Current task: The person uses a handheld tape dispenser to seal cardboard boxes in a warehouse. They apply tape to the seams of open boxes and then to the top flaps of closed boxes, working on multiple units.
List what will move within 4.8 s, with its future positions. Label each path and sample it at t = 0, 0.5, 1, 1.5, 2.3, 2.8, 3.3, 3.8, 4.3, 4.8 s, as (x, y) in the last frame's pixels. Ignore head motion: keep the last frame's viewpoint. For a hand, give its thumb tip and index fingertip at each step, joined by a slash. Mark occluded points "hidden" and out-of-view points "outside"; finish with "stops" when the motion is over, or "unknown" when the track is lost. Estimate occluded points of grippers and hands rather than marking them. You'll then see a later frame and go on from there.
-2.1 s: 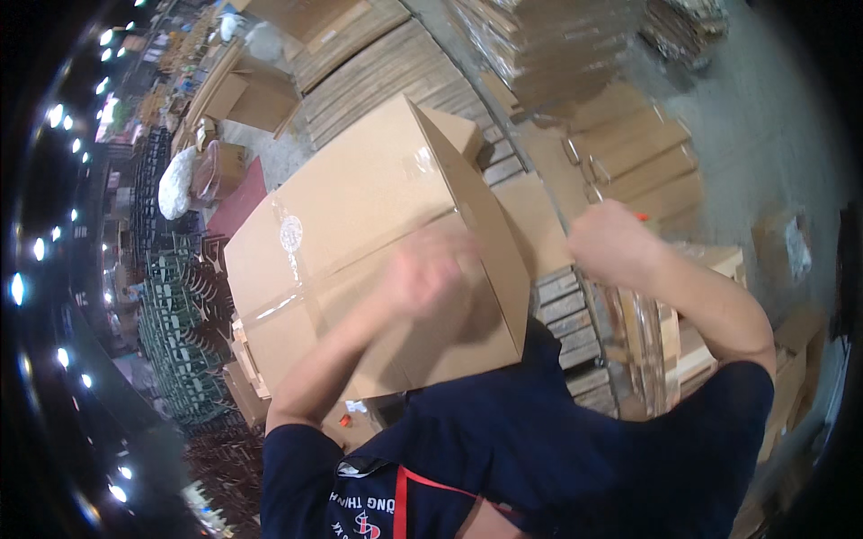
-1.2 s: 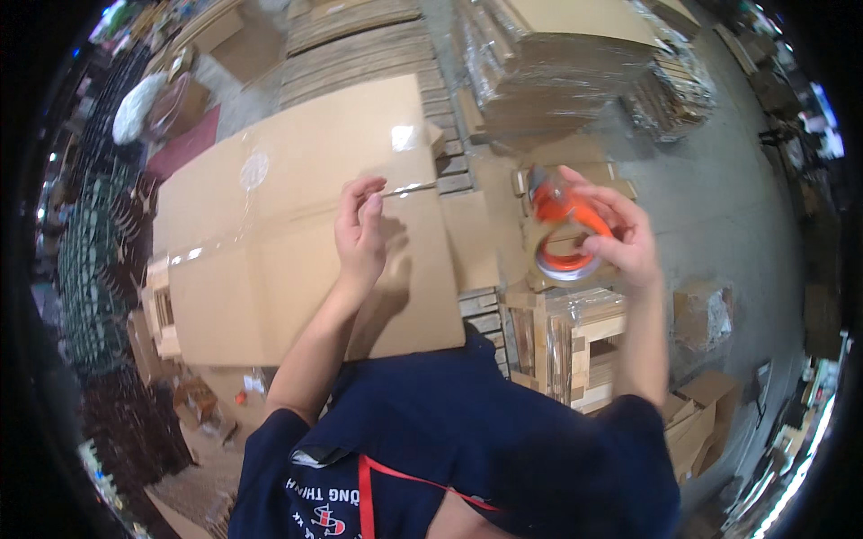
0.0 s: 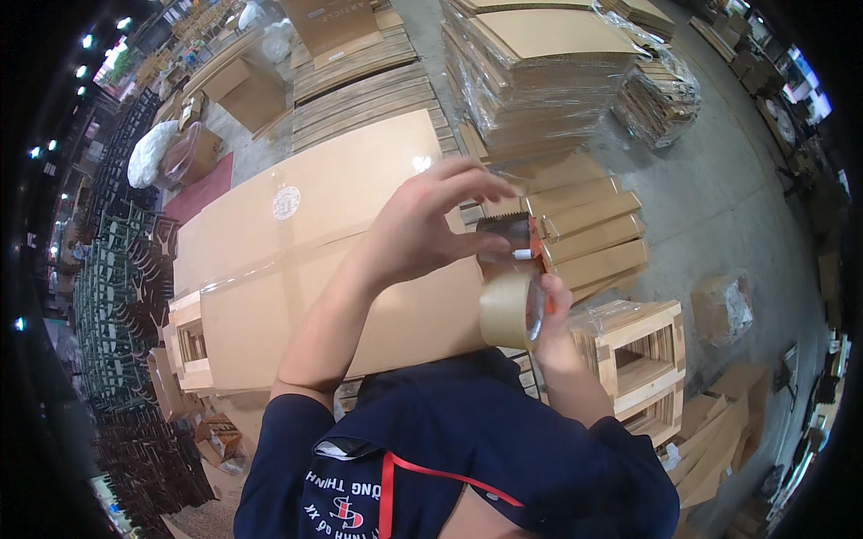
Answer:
orange tape dispenser with clear tape roll: (512, 280) (520, 328) (583, 342) (653, 320) (505, 293) (476, 119) (475, 190) (524, 408) (515, 425) (552, 415)
left hand: (500, 240)/(500, 205) (472, 251)/(467, 240) (557, 264)/(571, 253) (568, 247)/(606, 220) (482, 345)/(475, 328) (424, 347)/(431, 323) (335, 327)/(335, 314) (421, 287)/(414, 279) (512, 346)/(525, 337) (556, 385)/(578, 378)
right hand: (549, 274)/(502, 229) (549, 323)/(513, 290) (614, 366)/(619, 316) (670, 331)/(661, 282) (531, 313)/(526, 315) (462, 106)/(460, 100) (461, 176)/(464, 174) (524, 406)/(522, 384) (532, 429)/(532, 420) (555, 408)/(560, 399)

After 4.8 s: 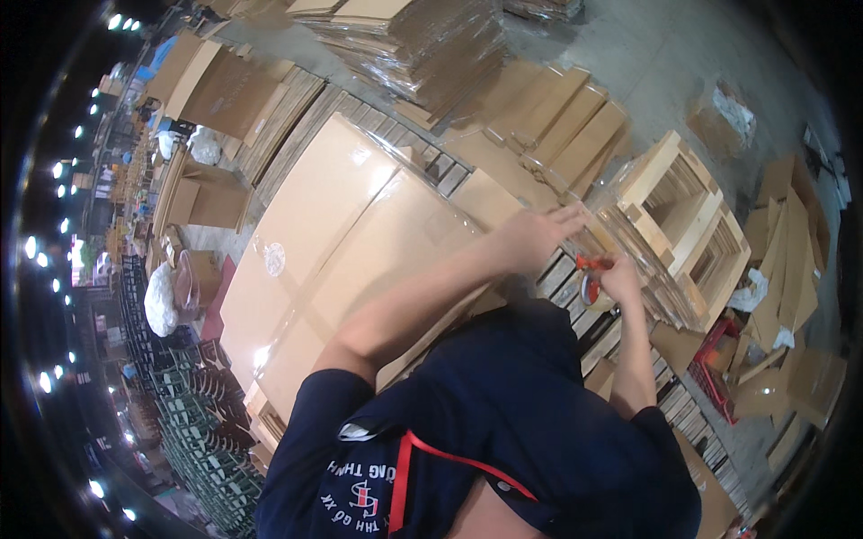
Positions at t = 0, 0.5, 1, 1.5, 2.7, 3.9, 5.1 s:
orange tape dispenser with clear tape roll: (595, 282) (634, 358) (610, 336) hidden (253, 445) (253, 352) (280, 450)
large taped cardboard box with round white sticker: (351, 263) (351, 263) (351, 263) (329, 283) (344, 336) (387, 325) (387, 325)
left hand: (557, 235)/(576, 218) (475, 238)/(476, 226) (472, 208)/(467, 201) (410, 112)/(394, 107) (318, 423)/(321, 407) (254, 359)/(249, 348) (234, 310)/(234, 305)
right hand: (593, 273)/(593, 263) (639, 336)/(645, 330) (615, 315)/(603, 318) (638, 277)/(642, 264) (255, 454)/(252, 444) (248, 351)/(249, 346) (291, 464)/(277, 452)

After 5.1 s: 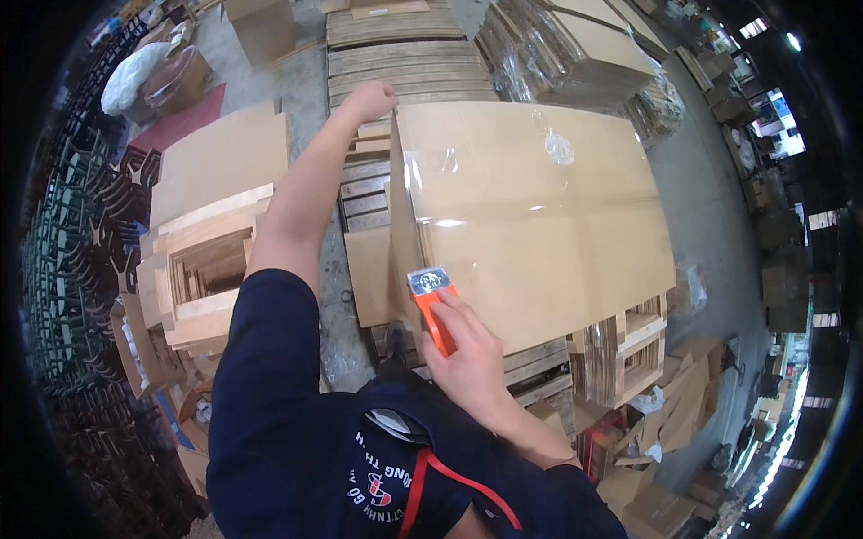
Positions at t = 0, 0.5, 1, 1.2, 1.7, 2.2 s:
orange tape dispenser with clear tape roll: (434, 306) (451, 386) (460, 419) (471, 411) (538, 434) (526, 420)
left hand: (394, 101)/(389, 98) (435, 97)/(409, 68) (430, 106)/(393, 77) (414, 129)/(378, 98) (472, 363)/(444, 334) (366, 328)/(358, 321)
right hand: (429, 338)/(437, 306) (446, 411)/(454, 381) (459, 446)/(463, 425) (446, 434)/(444, 414) (526, 427)/(535, 416) (526, 429)/(529, 410)

